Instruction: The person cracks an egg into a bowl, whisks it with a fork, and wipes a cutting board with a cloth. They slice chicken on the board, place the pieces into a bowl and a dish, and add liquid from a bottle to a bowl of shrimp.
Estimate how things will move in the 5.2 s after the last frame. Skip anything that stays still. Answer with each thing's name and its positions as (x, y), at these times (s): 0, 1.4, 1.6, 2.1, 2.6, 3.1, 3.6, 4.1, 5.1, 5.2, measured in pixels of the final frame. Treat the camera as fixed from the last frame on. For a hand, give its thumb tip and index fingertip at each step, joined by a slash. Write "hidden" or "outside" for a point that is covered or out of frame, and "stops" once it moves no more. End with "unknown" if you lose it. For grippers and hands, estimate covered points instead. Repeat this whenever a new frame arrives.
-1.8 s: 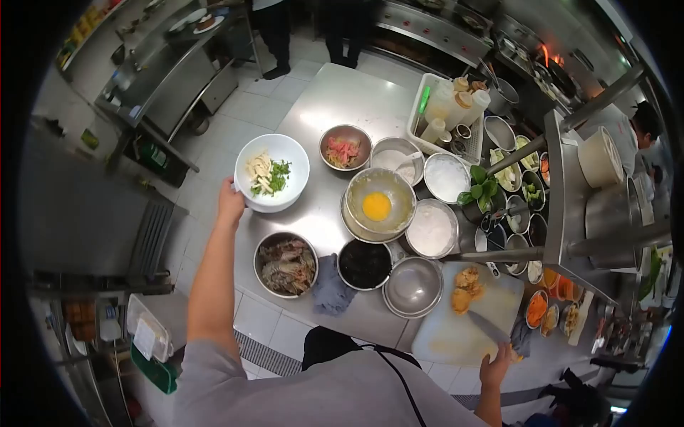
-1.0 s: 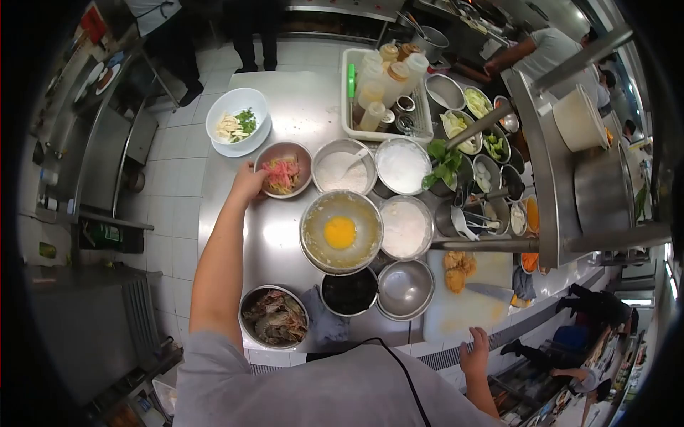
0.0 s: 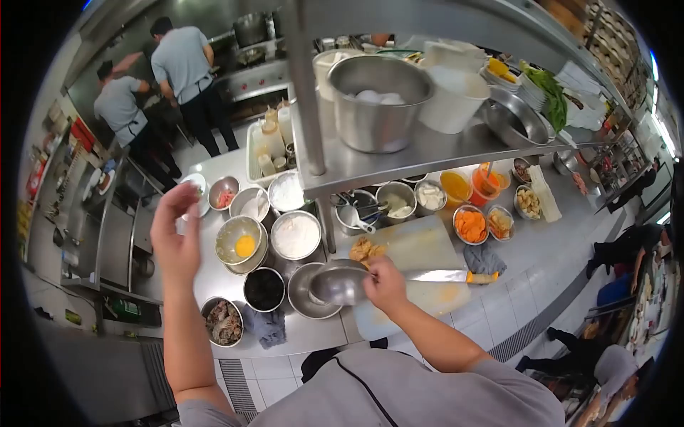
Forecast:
steel mixing bowl: (340, 283) (388, 307) stops
white egg: hidden hidden hidden (449, 154) (453, 299) (424, 306) (396, 305) (393, 302) (233, 412) outside
left hand: (196, 203)/(190, 183) (402, 93)/(393, 92) (410, 94)/(405, 93) (440, 179)/(455, 141) (410, 326)/(404, 324) (392, 325)/(392, 315) (397, 310)/(392, 298) (392, 306)/(389, 296) (222, 408)/(226, 402) outside/(199, 423)
right hand: (366, 277)/(368, 271) (427, 307)/(428, 297) (428, 307)/(430, 297) (450, 294)/(448, 282) (445, 303)/(453, 289) (425, 308)/(426, 296) (397, 309)/(389, 296) (394, 306)/(388, 296) (310, 366)/(298, 353) (310, 360)/(300, 346)

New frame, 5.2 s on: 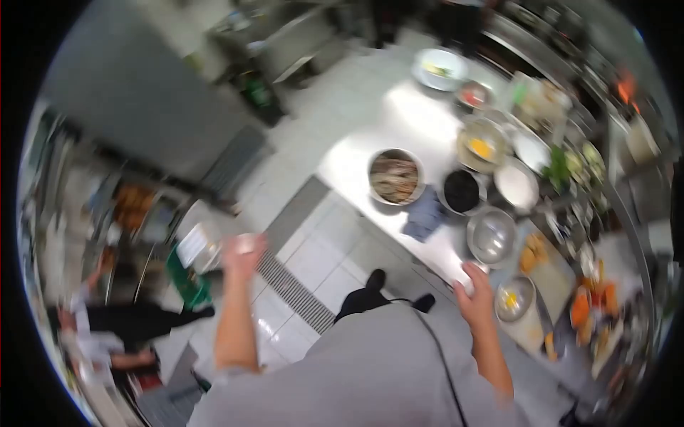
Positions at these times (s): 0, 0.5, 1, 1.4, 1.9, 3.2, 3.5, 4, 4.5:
metal fork: hidden hidden hidden hidden (570, 298) (512, 316) (516, 312) (513, 316) (509, 314)
left hand: (236, 237)/(251, 230) (296, 284)/(298, 286) (479, 286)/(476, 281) (495, 293)/(487, 294) (495, 291)/(488, 294) (485, 289)/(478, 290) (485, 288)/(479, 288) (492, 289)/(485, 288) (495, 290)/(488, 288)
right hand: (456, 281)/(464, 264) (553, 256)/(560, 248) (568, 227)/(579, 215) (588, 231)/(596, 214) (578, 304)/(585, 293) (525, 331)/(524, 330) (518, 326)/(517, 327) stops

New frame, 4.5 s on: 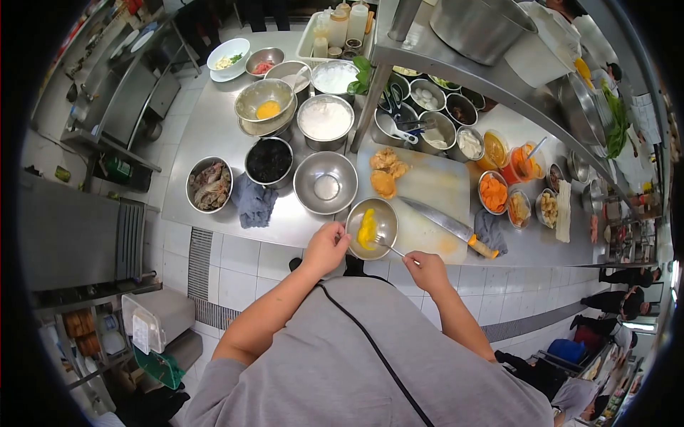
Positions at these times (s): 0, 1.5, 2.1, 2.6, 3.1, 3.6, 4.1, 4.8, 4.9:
steel mixing bowl: (371, 228) (378, 229) (382, 228) (385, 224) (369, 196) (194, 126) (247, 89) (267, 72) (267, 72)
metal fork: (389, 247) (392, 248) (403, 248) (404, 247) (439, 134) hidden hidden hidden hidden
left hand: (349, 234)/(341, 236) (359, 229)/(351, 229) (363, 228)/(356, 228) (365, 222)/(359, 222) (335, 196)/(334, 200) (176, 143)/(177, 148) (232, 98)/(234, 100) (251, 141)/(249, 133) (330, 188)/(330, 177)
right hand: (409, 251)/(410, 251) (414, 255)/(416, 253) (414, 256)/(415, 252) (423, 249)/(422, 250) (449, 147)/(449, 143) (412, 156)/(416, 143) (418, 235)/(427, 224) (483, 255)/(489, 244) (482, 262)/(488, 255)

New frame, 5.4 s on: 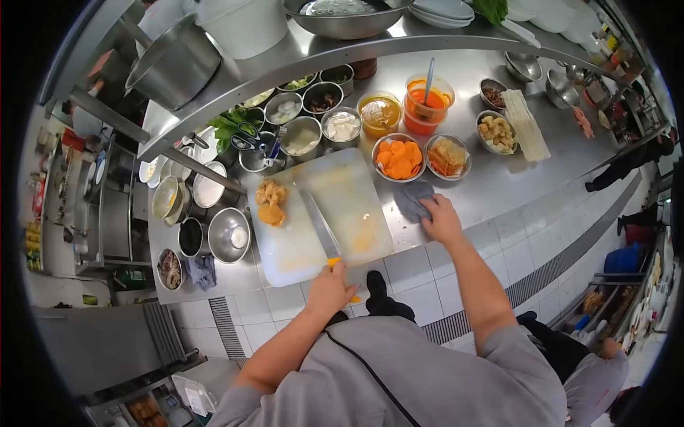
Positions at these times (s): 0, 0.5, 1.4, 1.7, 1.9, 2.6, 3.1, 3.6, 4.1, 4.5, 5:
chef's knife with yellow handle: (324, 235) (335, 216) (240, 302) (264, 270) (280, 265) (303, 227) (298, 224) (302, 220) (403, 159) (403, 159) (303, 208)
gray cloth: (414, 201) (317, 255) (361, 198) (291, 259) (380, 214) (437, 215) stops
white square dish: hidden hidden hidden hidden hidden hidden outside outside outside outside (431, 171)
left hand: (353, 282)/(341, 264) (323, 297)/(306, 276) (257, 364)/(243, 348) (270, 333)/(258, 317) (283, 329)/(269, 311) (305, 283)/(290, 269) (292, 277)/(280, 263) (319, 242)/(300, 227) (455, 4)/outside outside (296, 239)/(275, 226)
right hand: (425, 215)/(426, 195) (319, 253)/(315, 247) (365, 215)/(361, 203) (298, 269)/(292, 262) (385, 226)/(384, 217) outside outside outside outside (580, 4)/outside (472, 177)/(470, 169)

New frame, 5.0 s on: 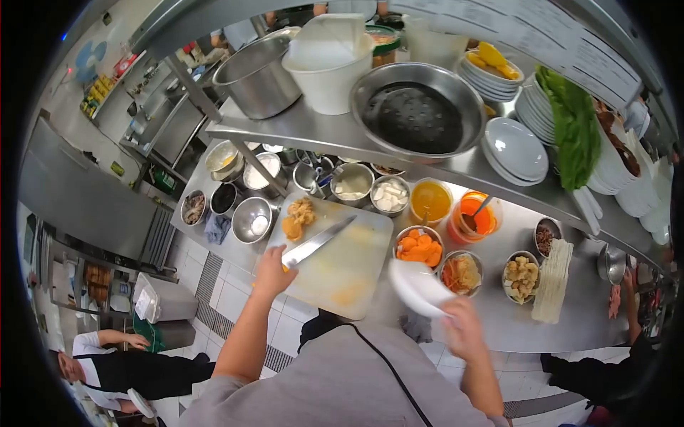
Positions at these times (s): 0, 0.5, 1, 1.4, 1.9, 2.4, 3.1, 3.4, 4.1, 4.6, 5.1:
chef's knife with yellow handle: (312, 246) (283, 255) (340, 265) (337, 287) (320, 287) (313, 276) (319, 293) (306, 269) (313, 287) (315, 282) (314, 294)
white square dish: (420, 288) (355, 257) stops
golden fried chicken piece: (292, 228) (292, 228) (295, 227) (305, 264) (307, 273) stops
left hand: (293, 263)/(283, 244) (265, 290)/(270, 283) (281, 228)/(276, 207) (291, 276)/(293, 265) (297, 275)/(299, 264) (297, 272)/(297, 263) (294, 275)/(293, 265) (293, 276)/(293, 267) (292, 275)/(293, 267) (287, 280)/(285, 270) (287, 283)/(286, 274)
right hand: (444, 318)/(445, 311) (317, 294)/(318, 279) (325, 310)/(337, 297) (338, 332)/(347, 321) (334, 325)/(343, 321) (326, 310)/(335, 308) (327, 326)/(338, 323) (317, 303)/(326, 300) (321, 320)/(331, 318) (324, 318)/(335, 314) (325, 328)/(337, 326)

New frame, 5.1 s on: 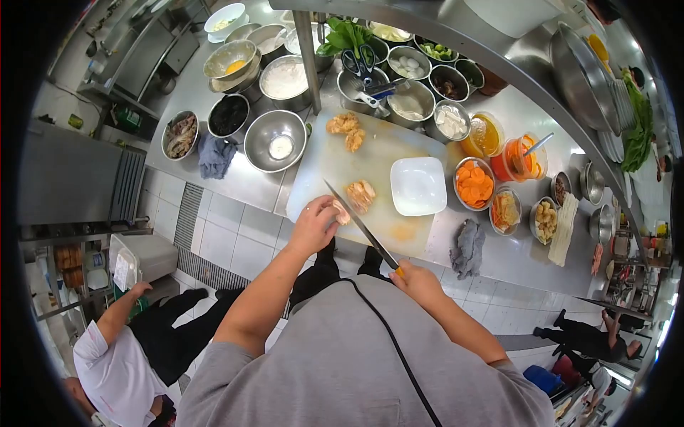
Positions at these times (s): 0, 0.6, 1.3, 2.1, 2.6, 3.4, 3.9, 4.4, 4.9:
chef's knife with yellow handle: (366, 231) (368, 231) (385, 214) (383, 226) (373, 233) (365, 226) (394, 226) (393, 234) (386, 241)
left hand: (337, 222)/(339, 210) (339, 222)/(341, 212) (344, 222)/(335, 198) (343, 213)/(349, 206) (345, 217)/(347, 208) (337, 217)/(331, 200) (347, 215)/(358, 195) (347, 204)/(353, 181) (276, 169)/(280, 155)
right hand: (392, 272)/(403, 268) (396, 274)/(407, 269) (395, 258)/(405, 253) (402, 269)/(412, 266) (398, 274)/(409, 271) (388, 262)/(399, 258) (408, 269)/(419, 267) (408, 277)/(421, 278) (400, 272)/(403, 278)

